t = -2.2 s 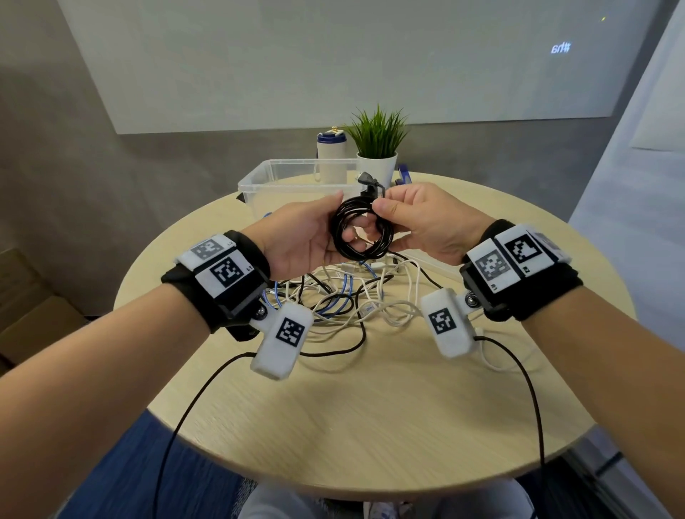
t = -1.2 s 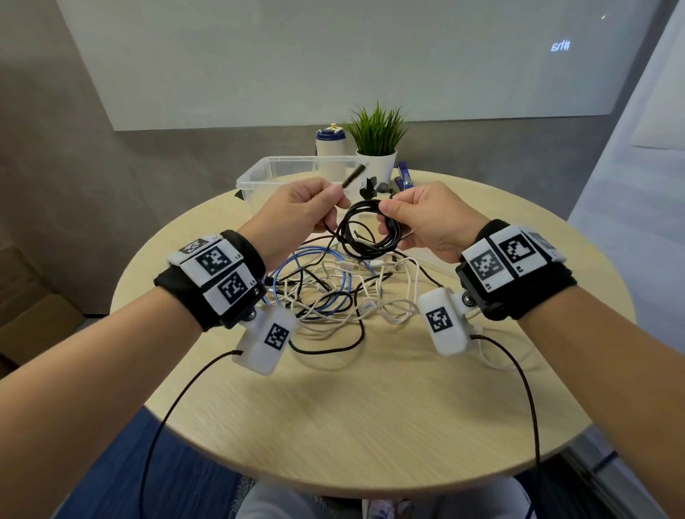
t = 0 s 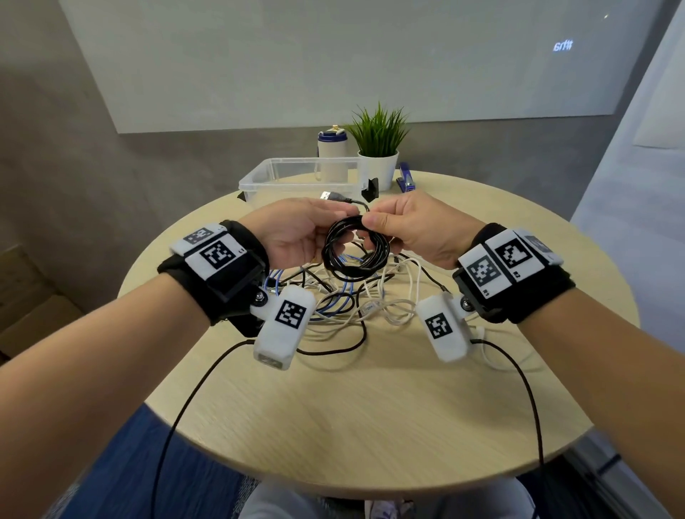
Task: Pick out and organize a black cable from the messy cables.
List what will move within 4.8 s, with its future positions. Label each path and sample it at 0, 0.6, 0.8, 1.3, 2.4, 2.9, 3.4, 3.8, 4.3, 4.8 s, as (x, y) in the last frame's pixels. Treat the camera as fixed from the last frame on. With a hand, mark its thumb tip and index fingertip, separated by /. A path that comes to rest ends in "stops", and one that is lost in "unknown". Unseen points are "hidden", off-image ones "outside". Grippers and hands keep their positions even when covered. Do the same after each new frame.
black USB cable: (355, 246) (357, 245) (356, 244) (373, 240) (374, 249) (369, 258) (366, 264) (358, 249) (356, 246) (350, 252)
left hand: (345, 215)/(362, 213) (351, 227)/(351, 206) (351, 225)/(358, 208) (353, 222)/(360, 219) (355, 238)/(355, 228) (352, 244)/(355, 240) (352, 247)/(352, 248) (342, 231)/(347, 229) (347, 240)/(345, 241) (357, 245)/(350, 236)
right hand: (362, 216)/(358, 233) (362, 221)/(362, 238) (363, 219)/(359, 234) (371, 227)/(370, 215) (370, 223)/(360, 223) (366, 232)/(356, 232) (364, 255)/(360, 243) (364, 248)/(360, 227) (360, 242)/(363, 229) (351, 226)/(358, 222)

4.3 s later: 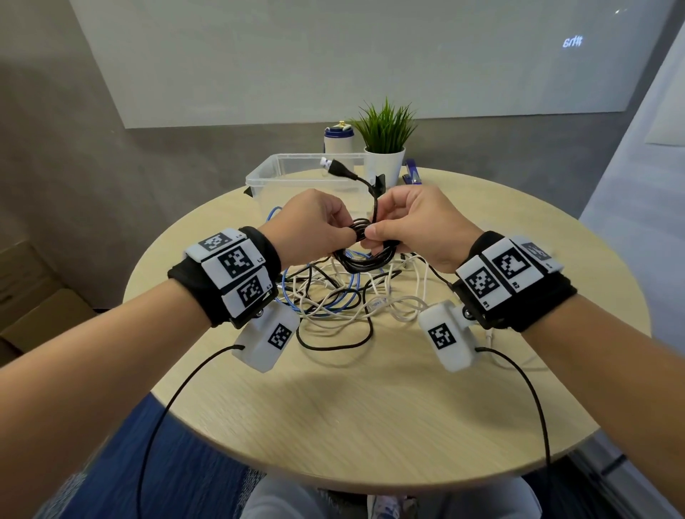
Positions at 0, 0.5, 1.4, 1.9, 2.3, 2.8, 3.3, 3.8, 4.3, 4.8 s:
black USB cable: (364, 242) (358, 248) (354, 244) (367, 254) (369, 252) (369, 250) (364, 246) (362, 244) (361, 249) (370, 257)
left hand: (354, 235)/(353, 237) (365, 241)/(358, 232) (352, 229)/(351, 231) (364, 234)/(375, 226) (358, 241)/(355, 230) (357, 239)/(355, 227) (343, 225)/(348, 228) (342, 217)/(347, 218) (345, 221)/(350, 222) (354, 232)/(359, 236)
right hand: (367, 237)/(371, 224) (359, 222)/(366, 217) (392, 172)/(396, 185) (388, 210)/(388, 214) (391, 211)/(380, 213) (391, 201)/(374, 204) (395, 205)/(378, 208) (390, 204)/(373, 207) (388, 213)/(375, 223) (387, 216)/(373, 225)

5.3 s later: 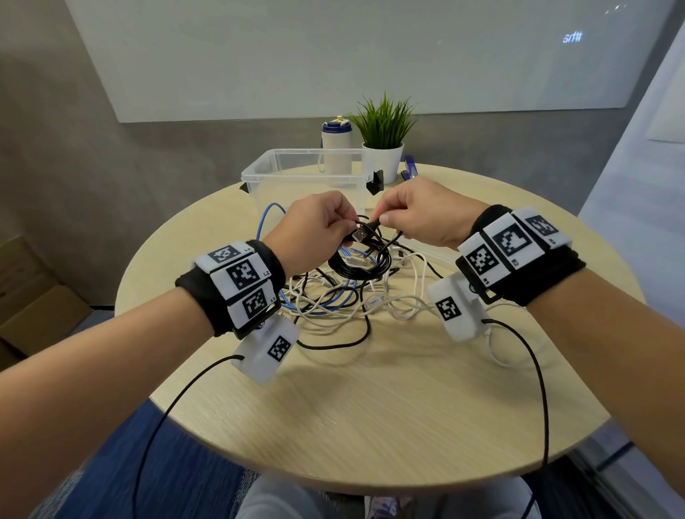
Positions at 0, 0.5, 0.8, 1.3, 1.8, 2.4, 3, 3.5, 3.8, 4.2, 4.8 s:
black USB cable: (361, 250) (362, 248) (360, 231) (362, 230) (377, 226) (372, 218) (368, 225) (368, 223) (364, 233) stops
left hand: (352, 223)/(356, 225) (354, 221)/(355, 222) (344, 207)/(339, 208) (364, 207)/(348, 221) (336, 204)/(325, 208) (342, 210)/(349, 214) (353, 229)/(359, 220) (361, 218)/(365, 227) (367, 235)/(371, 237) (365, 205)/(346, 243) (366, 243)/(361, 236)
right hand: (378, 215)/(367, 227) (371, 218)/(370, 216) (366, 227)/(371, 210) (368, 224)/(372, 209) (387, 228)/(378, 206) (377, 212)/(371, 189) (374, 229)/(365, 202) (371, 226)/(362, 207) (374, 239)/(361, 224) (370, 236)/(356, 216) (368, 223)/(352, 209)

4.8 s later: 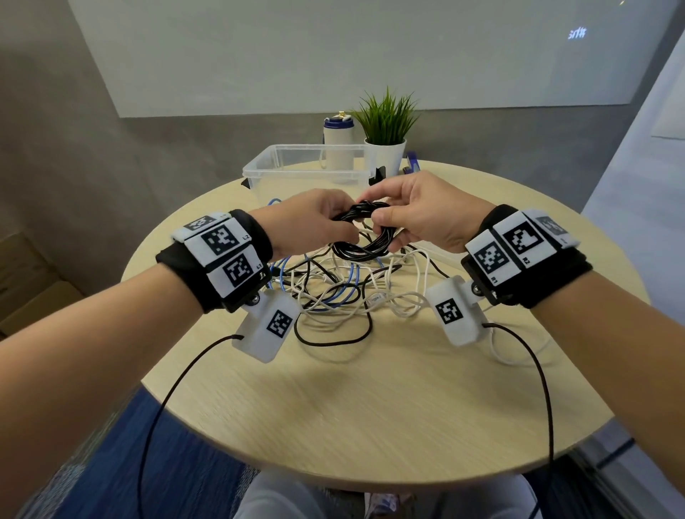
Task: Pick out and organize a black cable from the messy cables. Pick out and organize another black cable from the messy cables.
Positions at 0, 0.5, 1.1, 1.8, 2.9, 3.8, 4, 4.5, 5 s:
black USB cable: (362, 230) (346, 245) (252, 339) (276, 340) stops
black cable with silver plug: (351, 294) (351, 294) (332, 290) (336, 210) (359, 215) (399, 154) (394, 194) (386, 205) (417, 127)
left hand: (369, 239)/(363, 232) (336, 246)/(337, 223) (242, 332)/(241, 324) (310, 245)/(301, 242) (337, 182)/(339, 162) (368, 219)/(374, 228) (353, 187)/(354, 192) (358, 170)/(361, 163) (356, 231)/(338, 210)
right hand: (370, 219)/(355, 205) (353, 229)/(341, 227) (327, 346)/(330, 343) (365, 152)/(364, 155) (352, 208)/(354, 218) (417, 122)/(411, 122) (396, 179)/(395, 182) (376, 200)/(377, 206) (438, 100)/(426, 113)

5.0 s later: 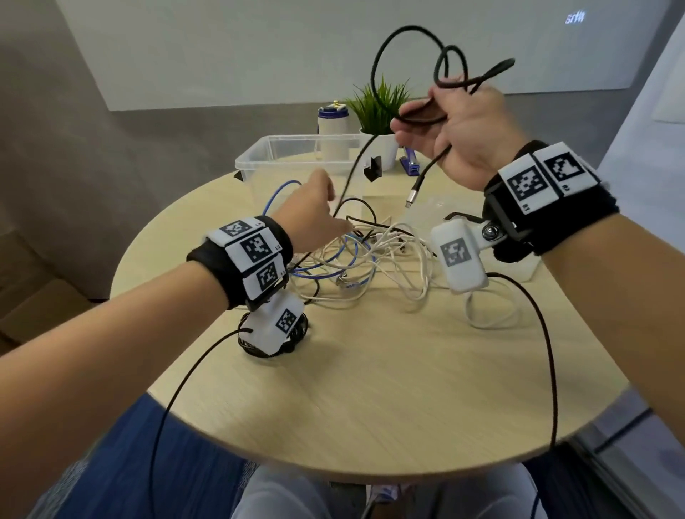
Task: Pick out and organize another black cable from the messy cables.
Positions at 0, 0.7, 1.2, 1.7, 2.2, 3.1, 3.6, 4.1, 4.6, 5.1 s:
black cable with silver plug: (412, 112) (346, 192) (336, 193) (398, 105) (439, 96) (373, 189) (376, 232) (366, 228) (347, 216) (348, 244)
left hand: (352, 221)/(333, 200) (307, 145)/(307, 140) (311, 138)/(306, 130) (335, 212)/(343, 181) (348, 221)/(352, 197) (324, 101)/(344, 91) (333, 282)/(340, 245) (349, 152)/(352, 167) (285, 120)/(253, 93) (345, 206)/(359, 215)
right hand: (434, 83)/(422, 97) (352, 214)/(346, 212) (328, 182)/(325, 185) (393, 61)/(374, 60) (448, 39)/(424, 32) (400, 170)/(397, 181) (414, 161)/(406, 168) (399, 172)/(399, 147) (391, 191)/(379, 206) (389, 124)/(370, 143)

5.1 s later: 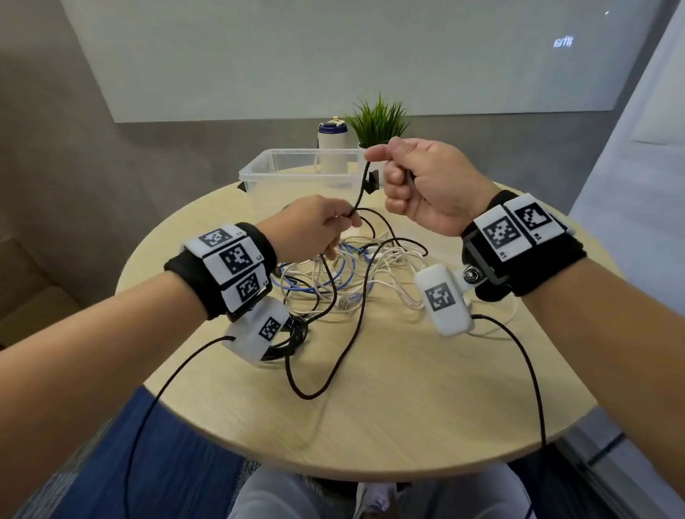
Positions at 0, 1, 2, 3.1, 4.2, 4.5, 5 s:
black cable with silver plug: (348, 251) (353, 255) (364, 246) (365, 228) (407, 185) (386, 192) (388, 161)
left hand: (345, 216)/(358, 225) (375, 210)/(382, 210) (375, 204)/(379, 220) (371, 218)/(374, 232) (381, 261)/(382, 272) (369, 191)/(373, 204) (335, 193)/(340, 213)
right hand: (387, 141)/(370, 158) (393, 132)/(377, 155) (405, 117)/(386, 134) (383, 134)/(366, 152) (432, 111)/(410, 132) (384, 168)/(376, 192) (405, 115)/(404, 153)

